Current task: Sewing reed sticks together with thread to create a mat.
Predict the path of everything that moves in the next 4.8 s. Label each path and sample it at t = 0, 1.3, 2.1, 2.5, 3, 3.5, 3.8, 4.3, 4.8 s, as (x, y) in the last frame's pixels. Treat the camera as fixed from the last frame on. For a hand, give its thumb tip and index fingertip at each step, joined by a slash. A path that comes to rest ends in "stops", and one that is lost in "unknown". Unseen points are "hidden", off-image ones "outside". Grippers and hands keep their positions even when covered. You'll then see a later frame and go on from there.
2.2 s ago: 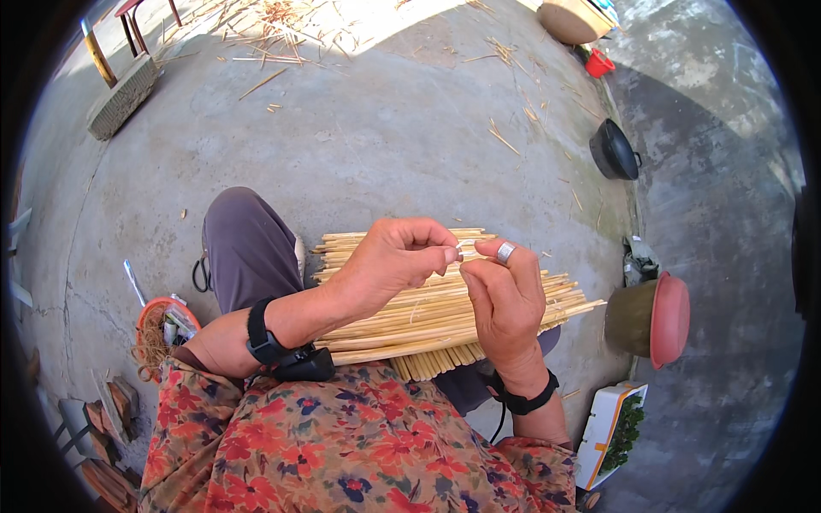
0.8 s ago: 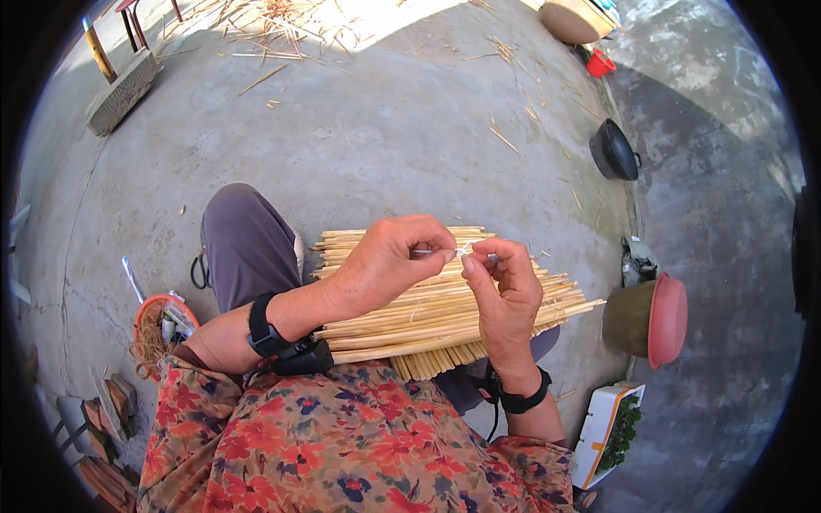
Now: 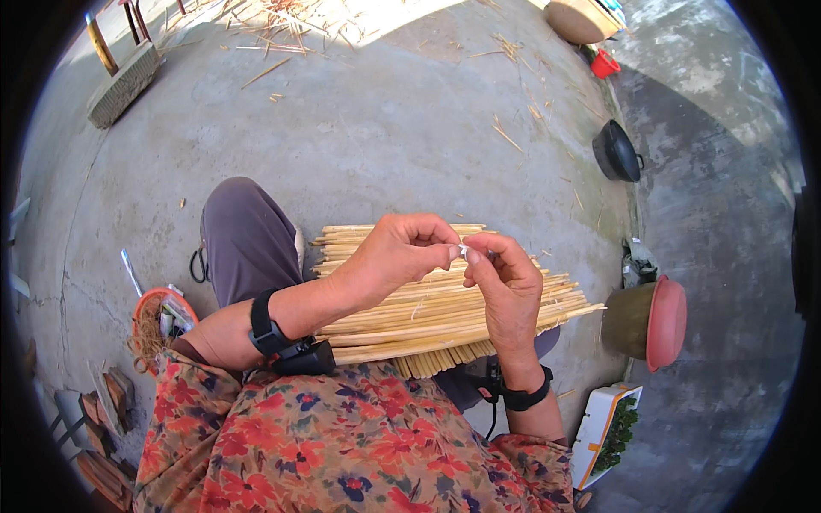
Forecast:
short white thread: (463, 250) (462, 259) (457, 269) (458, 272) (457, 271) (456, 270) stops
left hand: (453, 254)/(460, 252) (455, 258)/(458, 258) (450, 269)/(458, 272) (451, 269)/(461, 271) (452, 272)/(462, 270) (451, 270)/(457, 269) (450, 271)/(456, 267) (443, 265)/(453, 265) (446, 257)/(448, 261)
right hand: (471, 256)/(470, 243) (473, 258)/(473, 247) (463, 268)/(466, 268) (467, 268)/(467, 269) (466, 268)/(467, 268) (461, 268)/(467, 269) (458, 267)/(466, 267) (465, 265)/(464, 267) (464, 262)/(462, 266)

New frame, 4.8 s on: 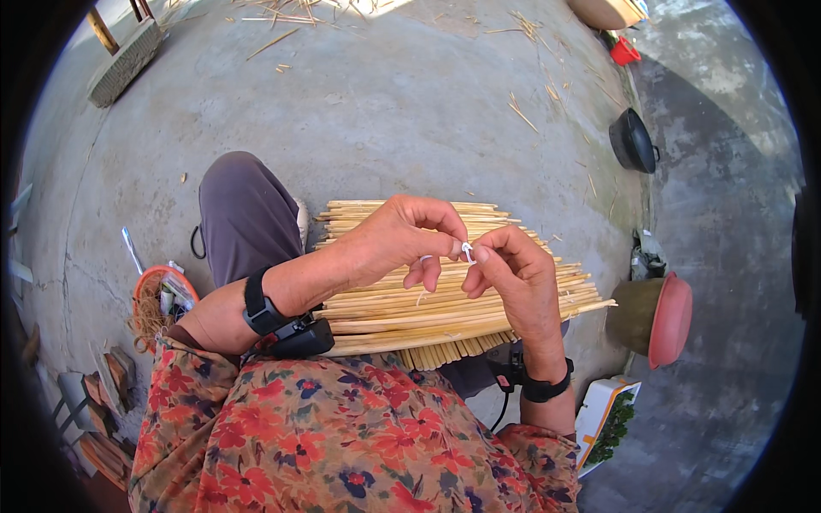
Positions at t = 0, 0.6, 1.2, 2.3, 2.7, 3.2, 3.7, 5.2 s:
short white thread: (467, 251) (465, 251) (460, 247) (464, 237) (454, 223) (432, 288) (432, 293) (431, 296)
left hand: (459, 243)/(461, 247) (449, 246)/(459, 251) (455, 225)/(461, 239) (455, 231)/(458, 242) (445, 216)/(443, 223) (428, 281)/(427, 286) (430, 286)/(429, 291) (427, 290)/(424, 295)
right hand: (478, 249)/(475, 253) (484, 246)/(478, 249) (487, 240)/(481, 243) (478, 228)/(471, 236) (465, 221)/(458, 229) (438, 319)/(440, 309) (444, 322)/(439, 306) (433, 309)/(438, 306)

